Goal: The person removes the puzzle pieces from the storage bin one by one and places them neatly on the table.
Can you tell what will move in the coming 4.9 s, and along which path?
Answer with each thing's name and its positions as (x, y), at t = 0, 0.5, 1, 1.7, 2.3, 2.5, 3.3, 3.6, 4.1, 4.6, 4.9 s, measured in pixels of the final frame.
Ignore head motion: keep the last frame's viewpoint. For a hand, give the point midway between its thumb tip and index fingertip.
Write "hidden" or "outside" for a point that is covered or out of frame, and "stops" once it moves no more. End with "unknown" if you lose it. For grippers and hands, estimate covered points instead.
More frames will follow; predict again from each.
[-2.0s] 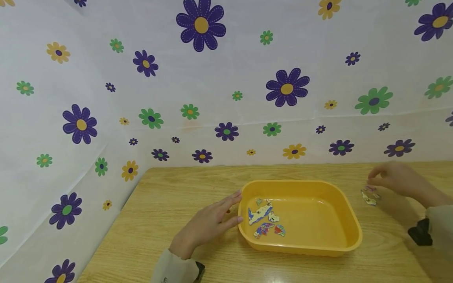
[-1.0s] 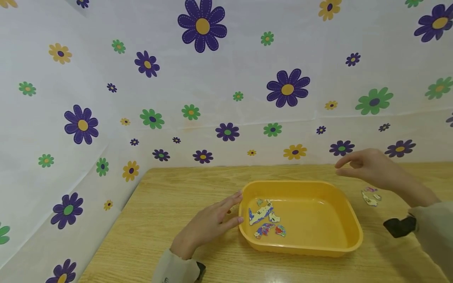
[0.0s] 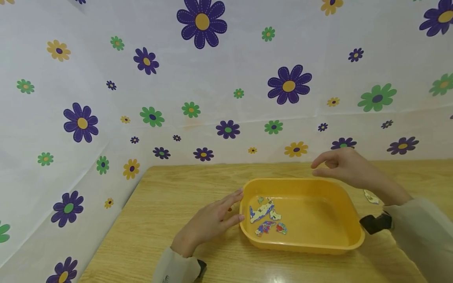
small white puzzle piece: (275, 215) (275, 215) (275, 215) (275, 215) (275, 215) (275, 215) (276, 217) (276, 217) (276, 214) (274, 208) (275, 201)
right hand: (311, 171) (302, 172) (288, 181) (279, 195) (276, 209) (275, 211) (275, 216) (276, 216) (275, 214) (274, 208) (275, 202)

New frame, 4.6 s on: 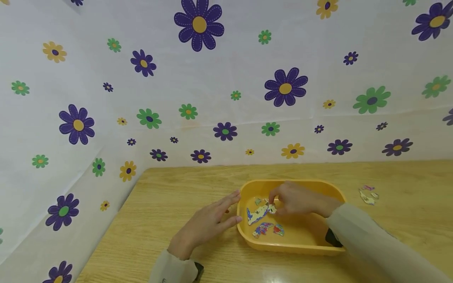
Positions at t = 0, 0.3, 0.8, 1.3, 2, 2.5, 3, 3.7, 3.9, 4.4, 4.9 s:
small white puzzle piece: (271, 209) (272, 203) (278, 190) (288, 183) (306, 179) (317, 179) (329, 180) (340, 181) (343, 181) (349, 184) (348, 186)
right hand: (271, 210) (272, 203) (278, 192) (288, 185) (304, 181) (315, 181) (326, 182) (337, 183) (340, 182) (346, 185) (345, 188)

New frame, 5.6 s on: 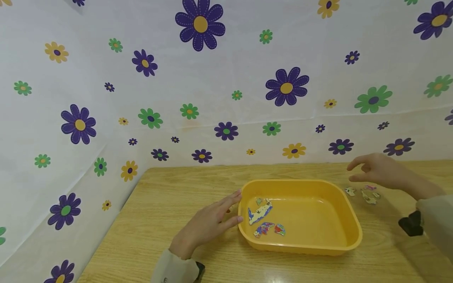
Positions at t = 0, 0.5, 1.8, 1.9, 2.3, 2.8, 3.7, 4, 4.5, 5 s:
right hand: (346, 175) (335, 172) (306, 171) (304, 171) (298, 174) (286, 184) (281, 214) (280, 220) (282, 228) (281, 230)

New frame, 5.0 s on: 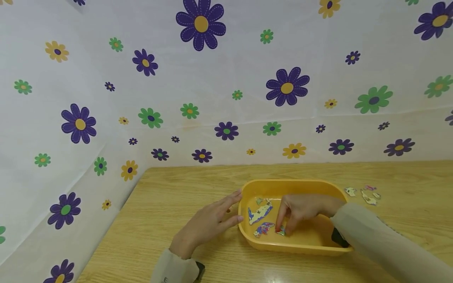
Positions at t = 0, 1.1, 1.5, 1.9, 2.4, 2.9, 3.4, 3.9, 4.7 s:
red and teal puzzle piece: (281, 231) (279, 227) (277, 222) (276, 220) (276, 221) (276, 219) (276, 215) (281, 199) (291, 188)
right hand: (282, 230) (281, 226) (277, 222) (276, 219) (273, 219) (275, 219) (276, 214) (279, 199) (288, 189)

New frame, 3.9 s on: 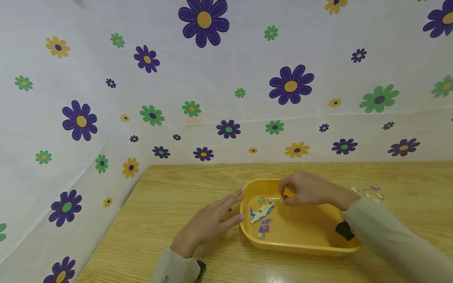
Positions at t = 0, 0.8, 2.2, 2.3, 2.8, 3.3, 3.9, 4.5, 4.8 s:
red and teal puzzle piece: (284, 199) (294, 188) (343, 182) (347, 182) (363, 192) (365, 202) (363, 205) stops
right hand: (281, 199) (290, 189) (334, 183) (339, 184) (355, 192) (359, 201) (357, 182) (342, 175) (331, 174)

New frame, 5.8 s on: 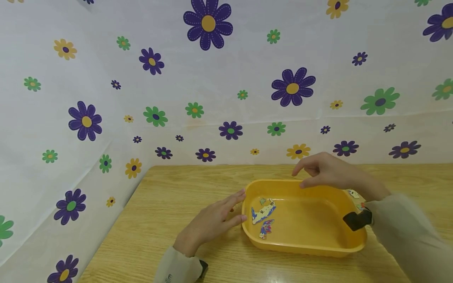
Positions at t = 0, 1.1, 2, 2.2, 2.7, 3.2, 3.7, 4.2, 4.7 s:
purple and pink puzzle piece: (266, 228) (266, 228) (266, 228) (266, 228) (267, 237) (266, 238) (266, 239) (264, 232) (270, 212)
left hand: (248, 203) (248, 203) (248, 204) (248, 205) (248, 213) stops
right hand: (294, 180) (273, 203) (270, 219) (270, 222) (272, 230) (268, 231) (268, 233) (269, 226) (275, 209)

